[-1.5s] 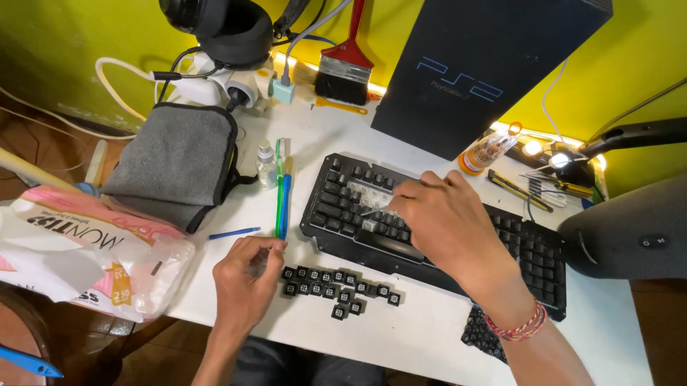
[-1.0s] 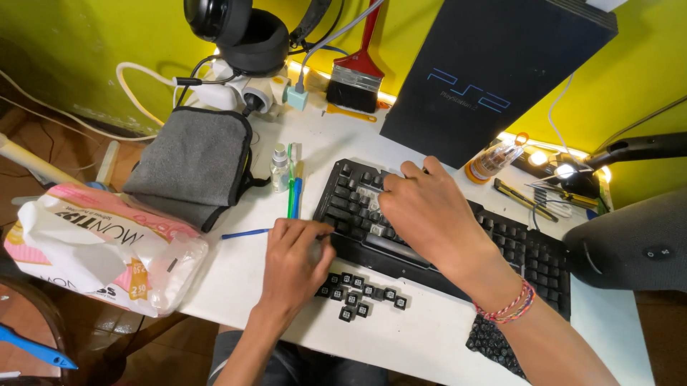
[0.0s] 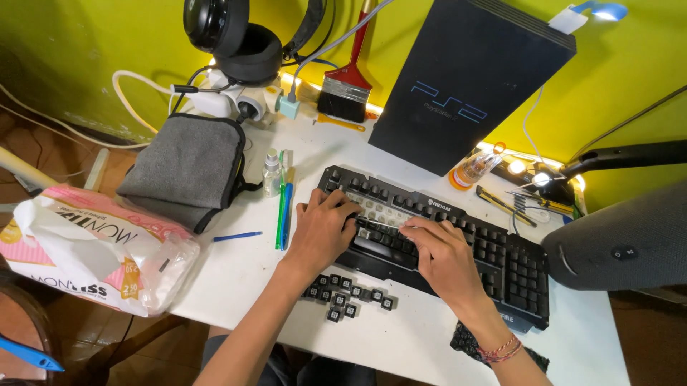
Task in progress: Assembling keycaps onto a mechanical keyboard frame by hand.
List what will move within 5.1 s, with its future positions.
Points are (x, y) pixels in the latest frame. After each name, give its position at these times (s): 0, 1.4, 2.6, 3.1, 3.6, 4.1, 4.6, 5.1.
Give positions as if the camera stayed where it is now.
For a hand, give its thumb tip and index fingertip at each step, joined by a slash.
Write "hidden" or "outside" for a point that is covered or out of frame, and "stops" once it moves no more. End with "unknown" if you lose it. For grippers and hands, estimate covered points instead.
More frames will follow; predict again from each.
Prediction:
yellow and black screwdriver: (401, 228) (414, 223) (407, 218) (410, 218) (424, 215) stops
right hand: (421, 235)/(402, 234) (418, 227)/(407, 218) (416, 225)/(404, 217) (418, 224)/(408, 215) (428, 223)/(419, 213) stops

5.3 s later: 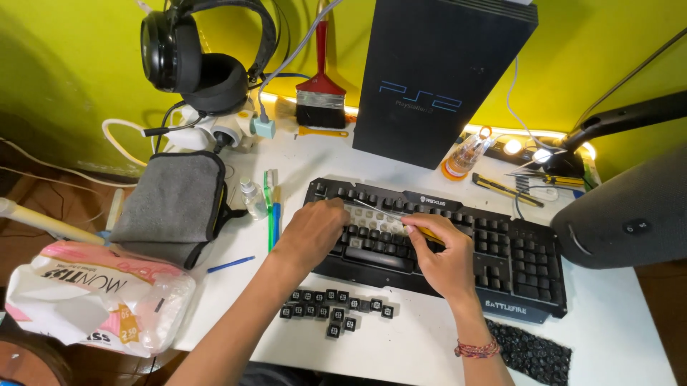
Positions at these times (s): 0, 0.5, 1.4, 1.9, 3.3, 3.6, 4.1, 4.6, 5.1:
yellow and black screwdriver: (408, 222) (415, 220) (429, 218) (430, 219) (465, 221) stops
left hand: (333, 222)/(334, 226) (332, 225)/(334, 227) (335, 225)/(337, 226) (333, 224)/(337, 228) (321, 234)/(333, 232) (325, 232)/(338, 229) (333, 225)/(343, 225) (334, 227)/(341, 226) (340, 219)/(345, 224)
right hand: (412, 226)/(401, 219) (422, 225)/(412, 217) (440, 220)/(426, 216) (442, 217)/(427, 216) (465, 217)/(460, 210) (404, 236)/(393, 235) (362, 247)/(356, 237) stops

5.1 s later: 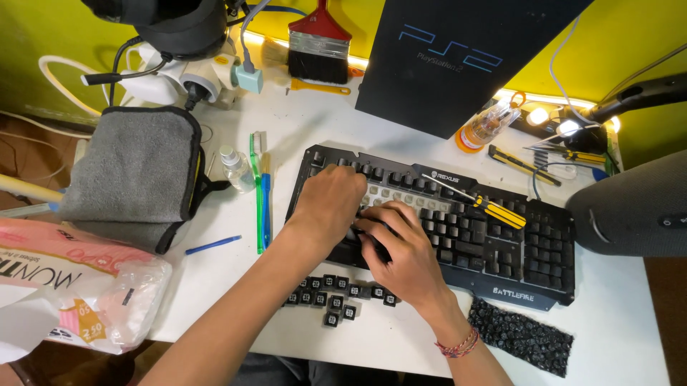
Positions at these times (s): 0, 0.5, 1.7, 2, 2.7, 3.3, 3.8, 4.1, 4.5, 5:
left hand: (337, 196)/(343, 203) (291, 213)/(313, 206) (233, 262)/(248, 268) (229, 263)/(243, 266) (214, 270)/(224, 262) (220, 267)/(227, 262) (219, 264)/(227, 259) (225, 251)/(242, 254) (378, 226)/(389, 210) (415, 219)/(417, 204)
right hand: (363, 232)/(355, 227) (370, 231)/(362, 223) (496, 211)/(480, 199) (513, 208)/(502, 199) (516, 206)/(507, 199) (514, 209)/(504, 201) (482, 207)/(480, 188) (483, 212)/(475, 194) (520, 231)/(483, 202) (505, 218)/(483, 200)

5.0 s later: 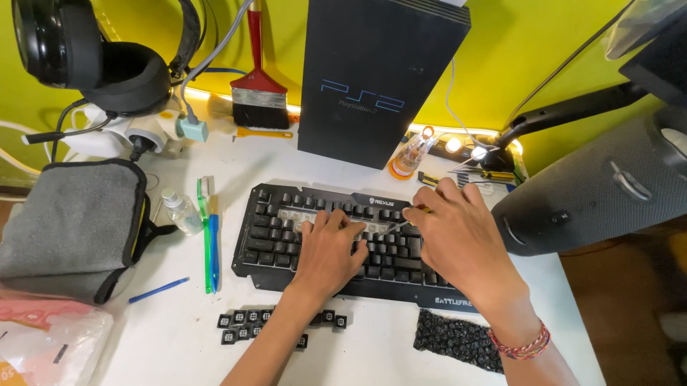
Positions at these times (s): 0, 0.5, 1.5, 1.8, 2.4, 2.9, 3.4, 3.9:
yellow and black screwdriver: (406, 223) (412, 229) (423, 242) (417, 230) (390, 226) (423, 236) (457, 224) (452, 233)
left hand: (361, 241)/(361, 227) (360, 246)/(366, 234) (367, 238)/(361, 236) (368, 237)/(361, 235) (363, 240)/(362, 235) (369, 240)/(367, 232) (361, 241)/(368, 232) (367, 240)/(375, 237)
right hand: (431, 229)/(411, 216) (404, 223)/(400, 230) (433, 238)/(422, 239) (425, 222)/(417, 229) (402, 212)/(403, 219) (433, 234)/(420, 234) (465, 228)/(456, 219) (446, 240)/(446, 226)

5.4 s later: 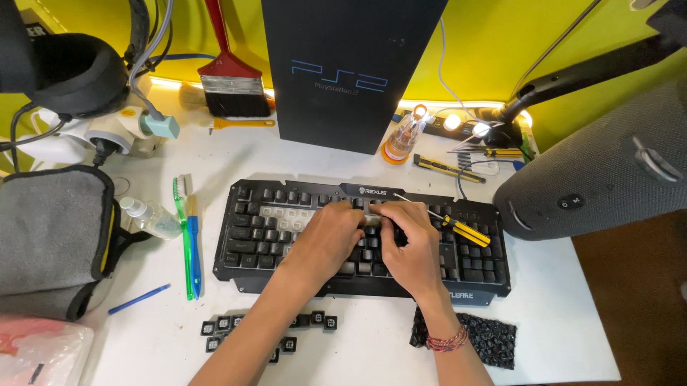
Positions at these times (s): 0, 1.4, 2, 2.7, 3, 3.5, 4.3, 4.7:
left hand: (357, 231)/(357, 231) (347, 231)/(352, 237) (351, 232)/(355, 229) (354, 231)/(353, 236) (350, 228)/(354, 230) (243, 234)/(260, 225) (190, 274)/(206, 266) (179, 272)/(190, 267)
right hand: (389, 215)/(369, 207) (386, 219)/(366, 213) (383, 224)/(367, 222) (381, 231)/(362, 236) (380, 233)/(361, 242) (402, 224)/(374, 225) (385, 239)/(358, 236) (383, 230)/(355, 233)

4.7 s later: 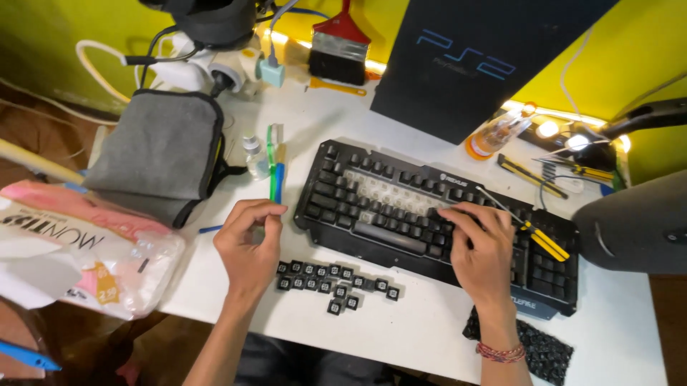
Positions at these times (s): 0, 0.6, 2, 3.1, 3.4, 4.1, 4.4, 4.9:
left hand: (272, 210)/(286, 207) (261, 210)/(270, 205) (264, 257)/(276, 249) (300, 306)/(313, 291) (305, 309)/(312, 289) stops

